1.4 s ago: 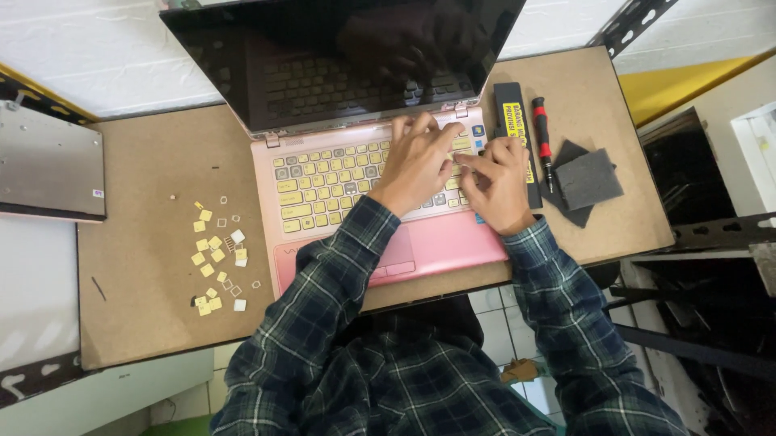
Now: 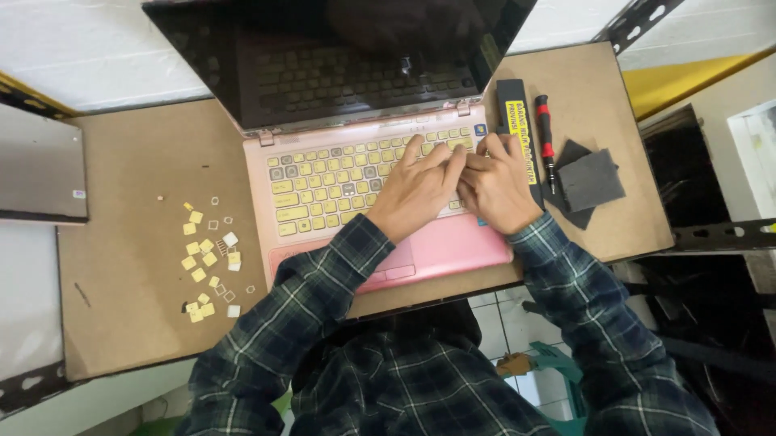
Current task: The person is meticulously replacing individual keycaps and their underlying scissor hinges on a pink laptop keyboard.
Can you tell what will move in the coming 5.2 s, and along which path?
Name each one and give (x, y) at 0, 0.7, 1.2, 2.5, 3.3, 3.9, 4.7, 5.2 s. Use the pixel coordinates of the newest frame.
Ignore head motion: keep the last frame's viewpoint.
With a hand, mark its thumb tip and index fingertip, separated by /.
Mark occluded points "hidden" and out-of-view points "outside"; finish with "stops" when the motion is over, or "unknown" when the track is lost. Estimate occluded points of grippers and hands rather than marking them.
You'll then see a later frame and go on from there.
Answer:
small white scissor hinge: hidden hidden (449, 155) hidden (453, 154) (451, 156) (440, 138) (445, 145)
left hand: (446, 170)/(465, 151) (439, 172)/(462, 150) (425, 170)/(453, 139) (437, 170)/(458, 156) (442, 172)/(453, 166) (441, 169)/(450, 165) (435, 142)/(443, 146) (441, 152)/(447, 155)
right hand: (455, 174)/(462, 180) (461, 170)/(461, 172) (460, 174)/(450, 166) (462, 174)/(457, 170) (465, 174)/(454, 161) (466, 174)/(454, 162) (488, 168)/(482, 144) (486, 168)/(481, 145)

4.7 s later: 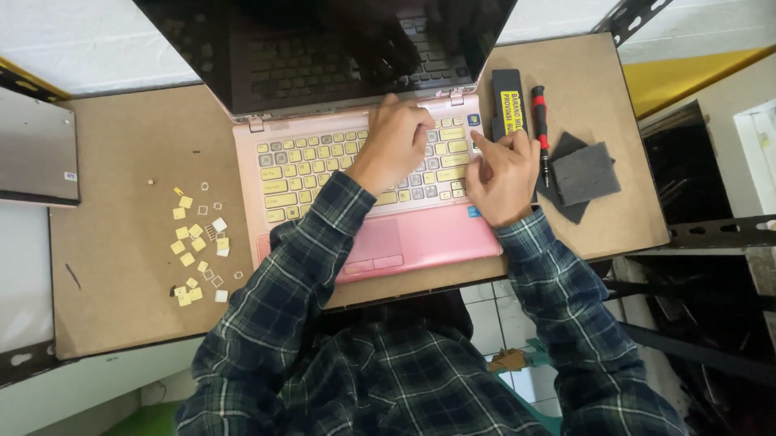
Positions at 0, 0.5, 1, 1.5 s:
small white scissor hinge: (430, 127) (435, 135) (441, 148) (432, 155)
left hand: (425, 132)/(433, 136) (432, 142)/(437, 145) (442, 152)/(442, 147) (429, 159)/(434, 161)

